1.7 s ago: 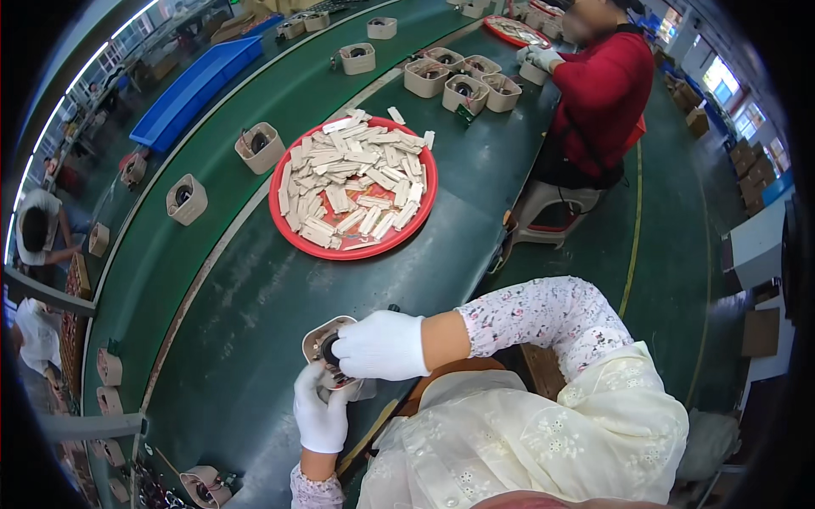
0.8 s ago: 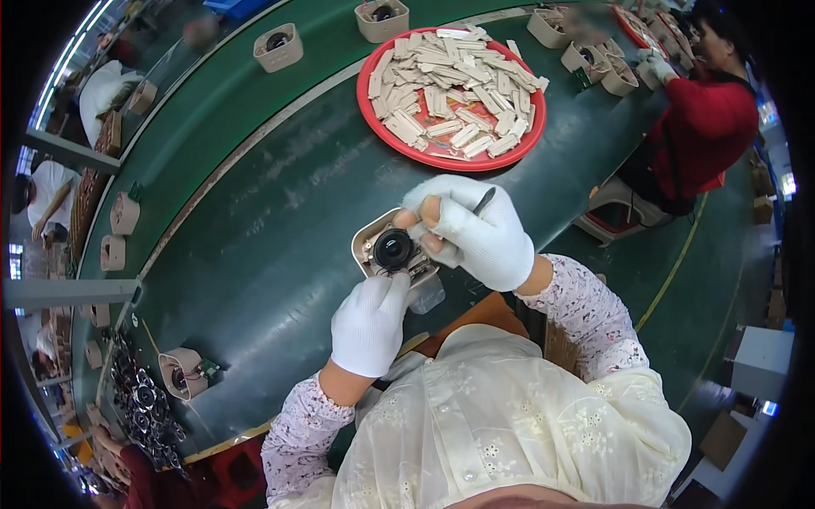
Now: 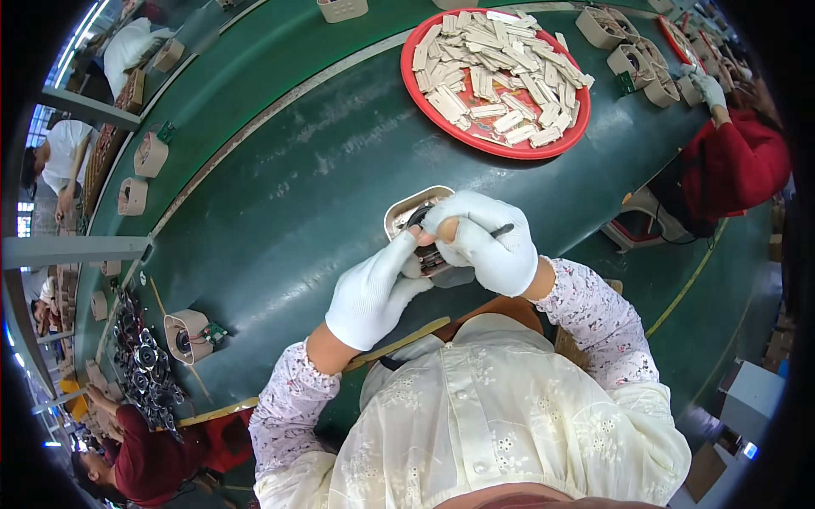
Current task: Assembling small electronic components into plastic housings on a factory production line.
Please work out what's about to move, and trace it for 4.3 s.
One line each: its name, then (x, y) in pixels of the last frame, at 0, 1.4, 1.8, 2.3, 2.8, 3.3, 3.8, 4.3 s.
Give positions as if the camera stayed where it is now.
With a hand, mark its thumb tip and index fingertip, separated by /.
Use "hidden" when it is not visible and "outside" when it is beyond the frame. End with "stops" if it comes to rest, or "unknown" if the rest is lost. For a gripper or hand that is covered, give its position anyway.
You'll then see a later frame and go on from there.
beige speaker housing: (422, 229) (451, 238) (458, 221) (460, 233) (366, 268) (353, 274) (480, 283) (397, 275)
beige plastic strip: hidden hidden (518, 18) (485, 115) (456, 218) (419, 289) (416, 295) hidden
left hand: (418, 286)/(418, 227) (408, 297)/(400, 246) (409, 302)/(402, 252) (399, 298)/(388, 250) (407, 313)/(389, 251) (414, 312)/(406, 265) (400, 306)/(404, 296) (399, 308)/(406, 288)
right hand: (449, 227)/(426, 238) (526, 58)/(529, 56) (517, 25)/(529, 31) (512, 116)/(493, 105) (472, 232)/(469, 209) (430, 279)/(419, 275) (428, 317)/(408, 286) (457, 287)/(430, 272)

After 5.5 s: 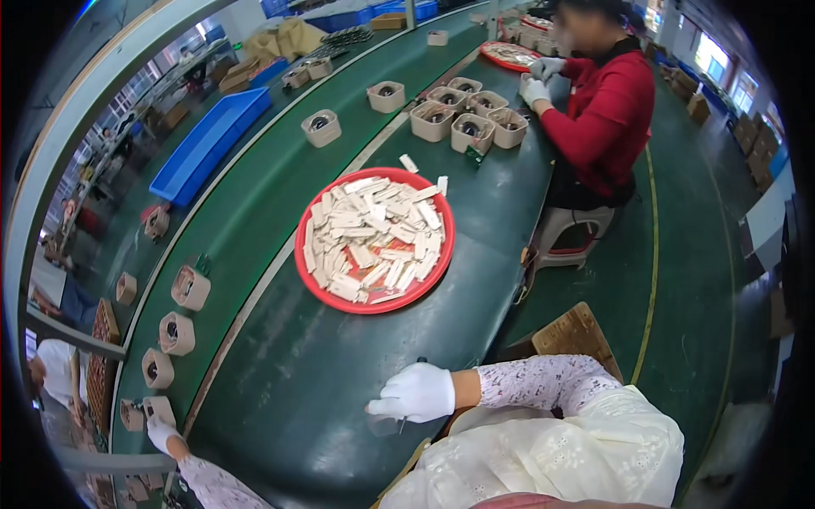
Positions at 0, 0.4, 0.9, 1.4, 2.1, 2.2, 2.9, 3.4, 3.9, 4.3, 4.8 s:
beige speaker housing: (158, 412) (316, 403) (329, 424) (321, 424) (316, 427) (324, 422) (351, 417) (360, 416) (346, 418) (363, 402) (351, 404)
thin dark metal tool: hidden (376, 395) (378, 373) (389, 391) (405, 417) (408, 421) (423, 422) (433, 423) (411, 391) (417, 368) (417, 378)
left hand: (159, 412)/(159, 412) (322, 439)/(319, 432) (366, 435)/(356, 422) (378, 456)/(383, 447) (376, 427)/(367, 420) (385, 427)/(375, 414) (392, 445)/(399, 425) (399, 432)/(381, 402) (391, 439)/(391, 416) (405, 428)/(400, 408) (402, 429)/(383, 400)
right hand: (396, 411)/(373, 406) (356, 395)/(339, 388) (361, 374)/(344, 367) (376, 370)/(355, 364) (398, 418)/(385, 401) (397, 417)/(388, 408) (422, 417)/(415, 414) (418, 408)/(412, 409) (397, 408)/(389, 411) (385, 374)/(370, 391) (383, 391)/(376, 407)

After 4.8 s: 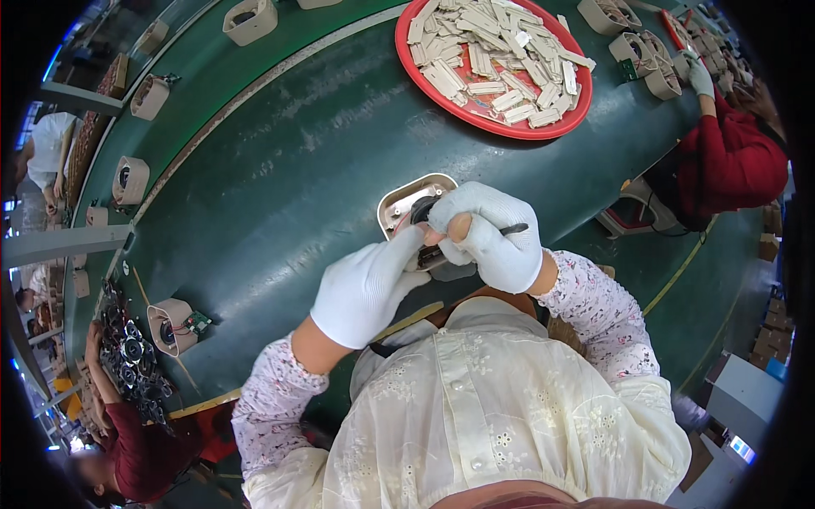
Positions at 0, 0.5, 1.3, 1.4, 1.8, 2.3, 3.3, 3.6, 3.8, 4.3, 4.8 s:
beige speaker housing: (419, 218) (415, 222) (398, 224) (395, 224) (393, 228) (405, 225) (164, 222) (109, 170) (115, 110) stops
beige speaker housing: (97, 218) (97, 218) (97, 218) (97, 218) (97, 218) (97, 218) (97, 218) (97, 218) (97, 218) (101, 169) (382, 225)
beige plastic strip: hidden hidden (521, 81) (473, 147) (402, 264) (404, 265) hidden hidden hidden hidden hidden
thin dark metal tool: (512, 230) (555, 227) hidden hidden hidden hidden hidden hidden hidden (463, 246) (462, 232)
left hand: (420, 280)/(420, 234) (414, 285)/(426, 243) (409, 281)/(408, 223) (407, 282)/(399, 216) (404, 282)/(391, 219) (389, 283)/(402, 268) (239, 220)/(237, 201) (149, 169)/(140, 149) (143, 147)/(135, 126) (132, 177)/(131, 183) (367, 233)/(358, 205)
right hand: (457, 222)/(430, 238) (498, 200)/(469, 199) (527, 96)/(527, 86) (492, 153)/(488, 137) (424, 251)/(419, 242) (419, 253)/(405, 248) (458, 210)/(453, 200) (445, 214)/(439, 203) (450, 219)/(443, 208) (432, 227)/(431, 215) (451, 182)/(439, 162)

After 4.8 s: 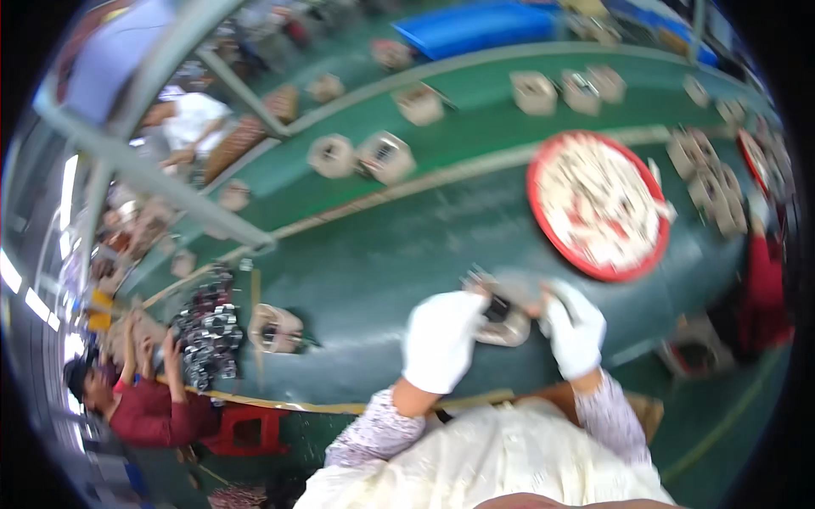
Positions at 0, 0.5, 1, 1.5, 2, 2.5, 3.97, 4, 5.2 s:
beige speaker housing: (499, 316) (520, 323) (527, 328) (521, 327) (521, 319) (532, 319) (546, 326) (544, 326) (538, 320)
thin dark metal tool: (548, 339) (551, 328) (553, 316) (543, 346) (532, 376) (519, 365) (625, 316) (623, 314) (596, 342)
left hand: (482, 322)/(483, 299) (487, 330)/(491, 314) (479, 360)/(500, 345) (472, 338)/(480, 311) (493, 345)/(489, 336) (497, 359)/(508, 346) (523, 368)/(537, 356) (524, 367)/(537, 354) (517, 371)/(540, 328)
right hand: (550, 300)/(545, 284) (544, 307)/(541, 292) (536, 297)/(531, 282) (558, 309)/(549, 295) (536, 366)/(540, 353) (534, 359)/(532, 352) (595, 302)/(573, 303) (593, 301)/(570, 302) (571, 329)/(552, 332)

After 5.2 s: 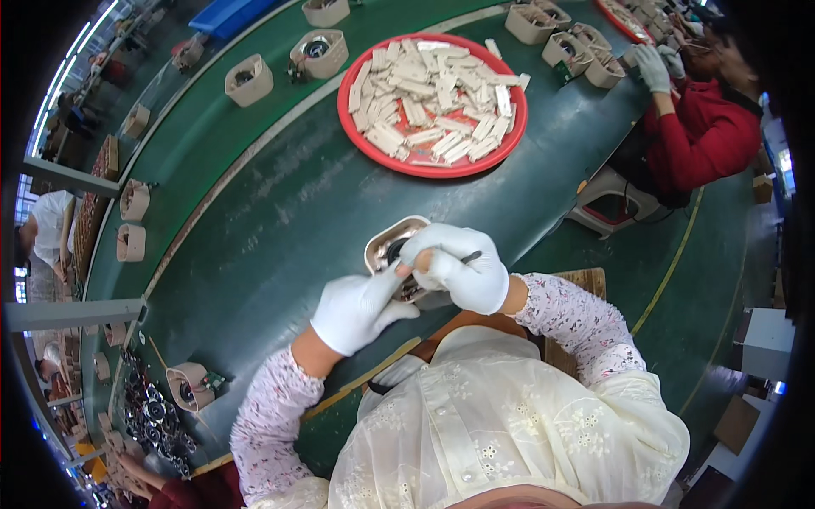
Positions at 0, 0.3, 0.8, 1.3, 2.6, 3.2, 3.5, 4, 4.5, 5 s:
beige speaker housing: (401, 255) (378, 279) (378, 281) (378, 286) (376, 285) (369, 286) (372, 292) (158, 197) stops
beige speaker housing with blue battery: hidden hidden hidden hidden (120, 293) (120, 293) (120, 293) (120, 293) (161, 248) (380, 270)
beige plastic strip: hidden hidden (441, 100) (464, 211) (404, 311) (405, 307) (402, 305) hidden hidden hidden
thin dark metal tool: (470, 257) (502, 98) (507, 142) (509, 191) hidden hidden hidden hidden hidden (425, 252)
left hand: (410, 314)/(409, 261) (399, 326)/(381, 277) (403, 340)/(386, 282) (400, 337)/(386, 286) (405, 335)/(387, 283) (399, 329)/(402, 316) (393, 334)/(396, 311) (164, 253)/(141, 241) (165, 270)/(164, 268) (320, 295)/(320, 277)
right hand: (429, 257)/(409, 269) (472, 100)/(468, 99) (455, 104)/(455, 88) (468, 216)/(451, 187) (424, 298)/(404, 293) (427, 329)/(395, 295) (423, 312)/(396, 304) (417, 266)/(403, 260) (419, 254)/(404, 244) (396, 237)/(376, 222)

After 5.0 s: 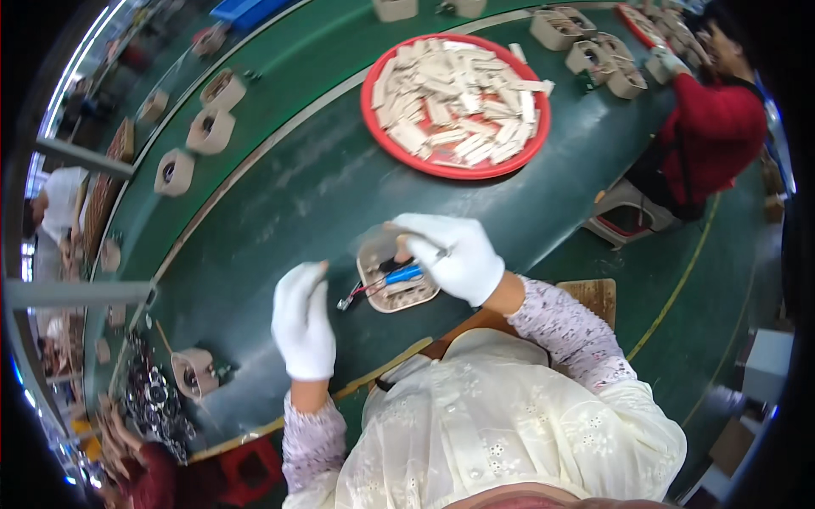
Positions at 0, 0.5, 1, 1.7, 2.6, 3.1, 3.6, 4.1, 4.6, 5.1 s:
beige speaker housing with blue battery: (397, 272) (397, 271) (380, 281) (382, 282) (387, 290) (385, 295) (387, 287) (382, 286) (398, 280) (380, 295)
thin dark metal tool: (441, 253) (415, 254) (496, 307) hidden hidden hidden (457, 263) (454, 305) hidden hidden
left hand: (332, 293)/(333, 274) (396, 334)/(411, 316) (345, 312)/(357, 280) (398, 321)/(393, 292) (401, 330)/(391, 284) (388, 349)/(398, 325) (408, 338)/(413, 310) (414, 337)/(414, 320) (412, 329)/(407, 287) (390, 338)/(374, 295)
right hand: (412, 237)/(392, 221) (390, 230)/(374, 215) (461, 288)/(426, 281) (432, 313)/(422, 303) (430, 310)/(424, 308) (424, 320)/(424, 317) (407, 274)/(384, 280) (407, 306)/(388, 310) (464, 102)/(470, 96) (459, 181)/(452, 173)

